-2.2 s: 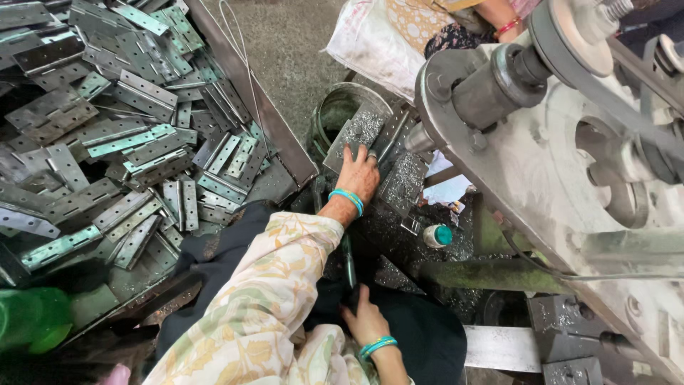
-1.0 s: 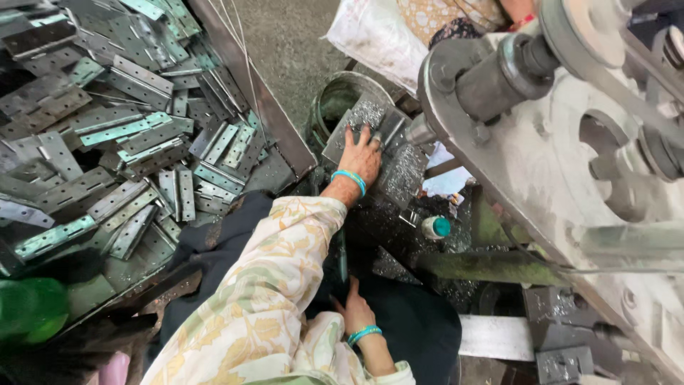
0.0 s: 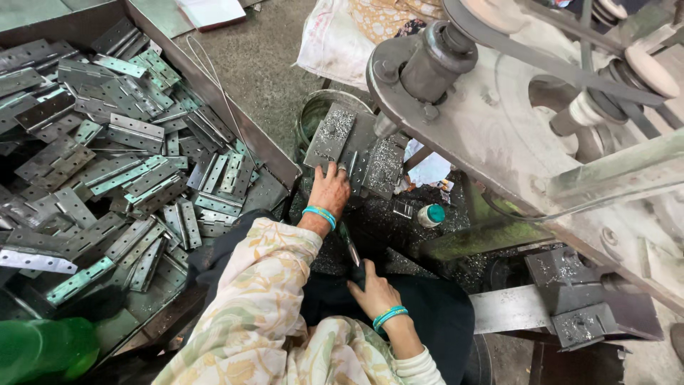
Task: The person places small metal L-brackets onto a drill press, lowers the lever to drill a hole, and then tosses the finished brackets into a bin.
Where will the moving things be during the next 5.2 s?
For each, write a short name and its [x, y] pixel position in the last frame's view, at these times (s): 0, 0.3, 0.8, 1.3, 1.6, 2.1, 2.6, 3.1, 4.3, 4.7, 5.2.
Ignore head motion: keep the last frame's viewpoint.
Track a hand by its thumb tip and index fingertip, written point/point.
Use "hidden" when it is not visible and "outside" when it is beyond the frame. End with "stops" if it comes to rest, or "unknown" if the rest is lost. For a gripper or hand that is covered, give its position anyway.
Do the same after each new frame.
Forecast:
drill press lever: [352, 250] [354, 246] [347, 247] [347, 247] [347, 247] [342, 252] [349, 243] [348, 242] [344, 245] [335, 262] [348, 227]
steel hinge bracket: [353, 167] [355, 180] [380, 172] [350, 176] [351, 169] [353, 156] [355, 155] [357, 150] [357, 136] stops
left hand: [342, 190]/[342, 182] [353, 190]/[355, 178] [357, 164]/[353, 155] [350, 193]/[343, 180] [348, 194]/[342, 181] [348, 176]/[345, 173] [349, 176]/[347, 172] [351, 174]/[349, 171] [351, 167]/[349, 160] [352, 166]/[351, 157] [342, 168]/[340, 157]
right hand: [349, 283]/[366, 260] [364, 257]/[378, 239] [390, 186]/[398, 180] [355, 212]/[355, 185] [356, 208]/[355, 181] [336, 273]/[348, 247] [348, 267]/[358, 242] [345, 268]/[360, 240] [338, 269]/[351, 240] [328, 283]/[343, 257] [351, 250]/[361, 224]

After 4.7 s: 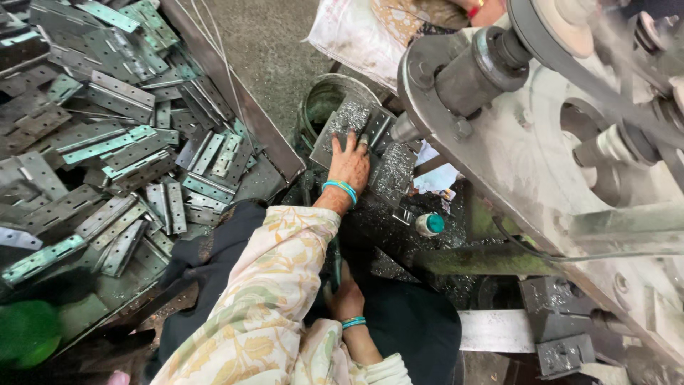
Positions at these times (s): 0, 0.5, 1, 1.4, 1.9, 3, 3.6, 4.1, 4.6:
drill press lever: [336, 262] [358, 234] [367, 236] [352, 222] [351, 230] [347, 230] [352, 226] [354, 222] [354, 218]
steel hinge bracket: hidden hidden hidden hidden hidden hidden [190, 199] [183, 186] [202, 173]
left hand: [365, 164]/[364, 153] [355, 166]/[354, 154] [332, 213]/[330, 198] [293, 229]/[292, 221] [296, 255]/[309, 235] [268, 238]/[266, 231] [231, 204]/[222, 192] [208, 200]/[200, 185] [208, 183]/[183, 166]
right hand: [326, 283]/[343, 257] [357, 258]/[371, 231] [364, 262]/[373, 237] [358, 245]/[364, 225] [356, 250]/[362, 229] [360, 257]/[368, 230] [362, 266]/[370, 238] stops

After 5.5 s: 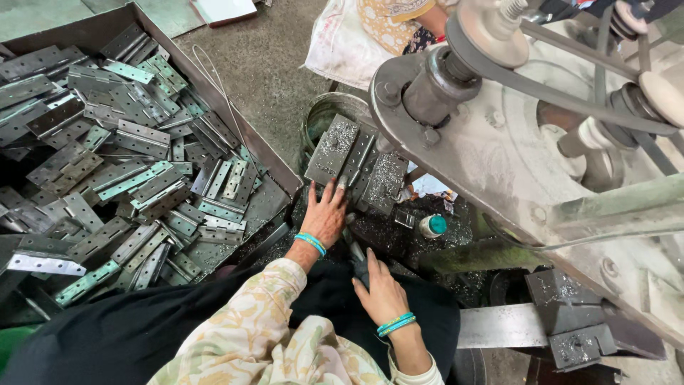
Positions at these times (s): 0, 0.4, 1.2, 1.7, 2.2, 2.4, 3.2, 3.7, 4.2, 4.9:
drill press lever: [353, 244] [352, 244] [339, 263] [350, 249] [348, 254] [351, 250] [340, 262] [348, 251] [341, 262] [350, 259]
steel hinge bracket: [363, 152] [364, 140] [362, 128] [369, 133] hidden hidden hidden hidden hidden hidden
steel hinge bracket: [344, 192] [350, 176] [349, 166] [357, 163] [361, 157] [362, 158] [363, 149] [367, 145] [368, 144] [352, 187]
left hand: [344, 217]/[342, 200] [353, 194]/[351, 187] [346, 185]/[346, 177] [349, 184]/[350, 175] [349, 185]/[350, 175] [348, 186]/[349, 177] [348, 179]/[350, 167] [358, 171]/[358, 160] [358, 169]/[358, 159] [338, 214]/[340, 203]
right hand: [355, 280]/[371, 249] [353, 275]/[372, 270] [337, 307]/[355, 282] [352, 288]/[368, 267] [346, 296]/[363, 272] [353, 290]/[368, 268] [338, 309]/[354, 277] [351, 293]/[366, 266] [338, 308]/[354, 278] [349, 297]/[364, 270]

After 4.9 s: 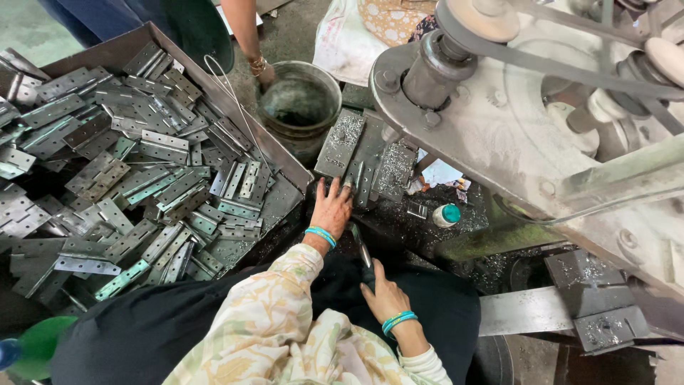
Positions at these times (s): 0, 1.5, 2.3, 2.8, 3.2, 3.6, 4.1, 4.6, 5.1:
drill press lever: [362, 249] [358, 227] [356, 252] [358, 245] [358, 247] [354, 253] [356, 249] [361, 241] [359, 255]
steel hinge bracket: [359, 179] [361, 166] [361, 163] [365, 155] [367, 149] [370, 144] [373, 133] stops
left hand: [348, 206]/[349, 196] [349, 192]/[350, 184] [354, 186]/[353, 176] [356, 179]/[355, 174] [355, 172]/[356, 166] [358, 173]/[358, 168] [364, 164]/[362, 159] stops
right hand: [362, 286]/[376, 259] [359, 244]/[368, 220] [353, 276]/[365, 251] [361, 268]/[367, 250] [358, 270]/[367, 250] [352, 273]/[361, 255] [353, 272]/[363, 249] [362, 262]/[372, 243] [356, 275]/[366, 253]

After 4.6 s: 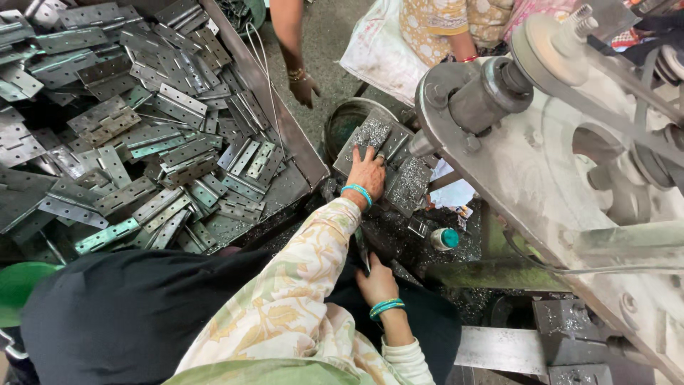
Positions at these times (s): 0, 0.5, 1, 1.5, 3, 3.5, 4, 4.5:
drill press lever: [361, 248] [354, 261] [359, 249] [355, 252] [349, 229] [352, 231] [358, 245] [358, 250]
steel hinge bracket: [263, 160] [263, 160] [263, 160] [263, 160] [262, 152] [258, 165] [370, 190] [372, 181]
left hand: [381, 176]/[379, 171] [381, 176]/[380, 172] [383, 169]/[381, 164] [381, 173]/[377, 167] [267, 169]/[266, 160] [254, 177]/[240, 165] [356, 192]/[346, 171] [365, 198]/[366, 189]
right hand: [358, 269]/[371, 252] [347, 280]/[361, 260] [355, 275]/[366, 254] [348, 277]/[361, 253] [352, 268]/[363, 246] [352, 271]/[364, 248] [352, 272]/[368, 252] [350, 276]/[368, 251]

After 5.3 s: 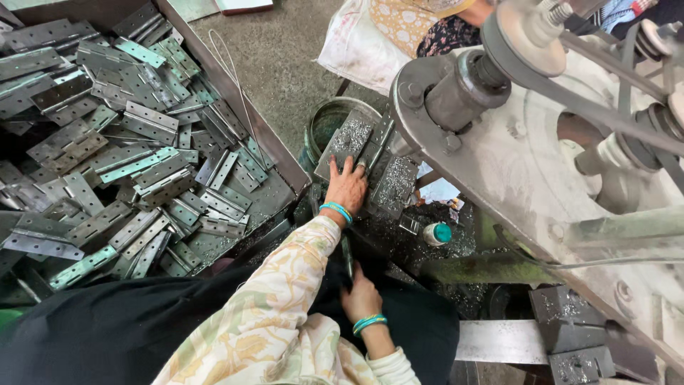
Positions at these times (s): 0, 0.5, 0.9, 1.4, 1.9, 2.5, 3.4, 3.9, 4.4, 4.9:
steel hinge bracket: [368, 163] [372, 155] [377, 153] [379, 140] [381, 141] [375, 164] [378, 213] [365, 185] [366, 170] [368, 166]
left hand: [361, 183]/[361, 177] [363, 176]/[361, 172] [363, 181]/[363, 173] [370, 169]/[368, 164] [369, 169]/[369, 161] [360, 194]/[359, 183] [362, 203]/[363, 189] [346, 191]/[346, 174] [355, 197]/[355, 188] [356, 193]/[356, 185]
right hand: [341, 284]/[356, 259] [346, 284]/[358, 260] [341, 287]/[355, 263] [342, 283]/[354, 260] [336, 288]/[351, 264] [347, 276]/[358, 257] [378, 236]/[393, 217] [368, 208]/[372, 194] [341, 282]/[358, 254] [349, 279]/[365, 247]

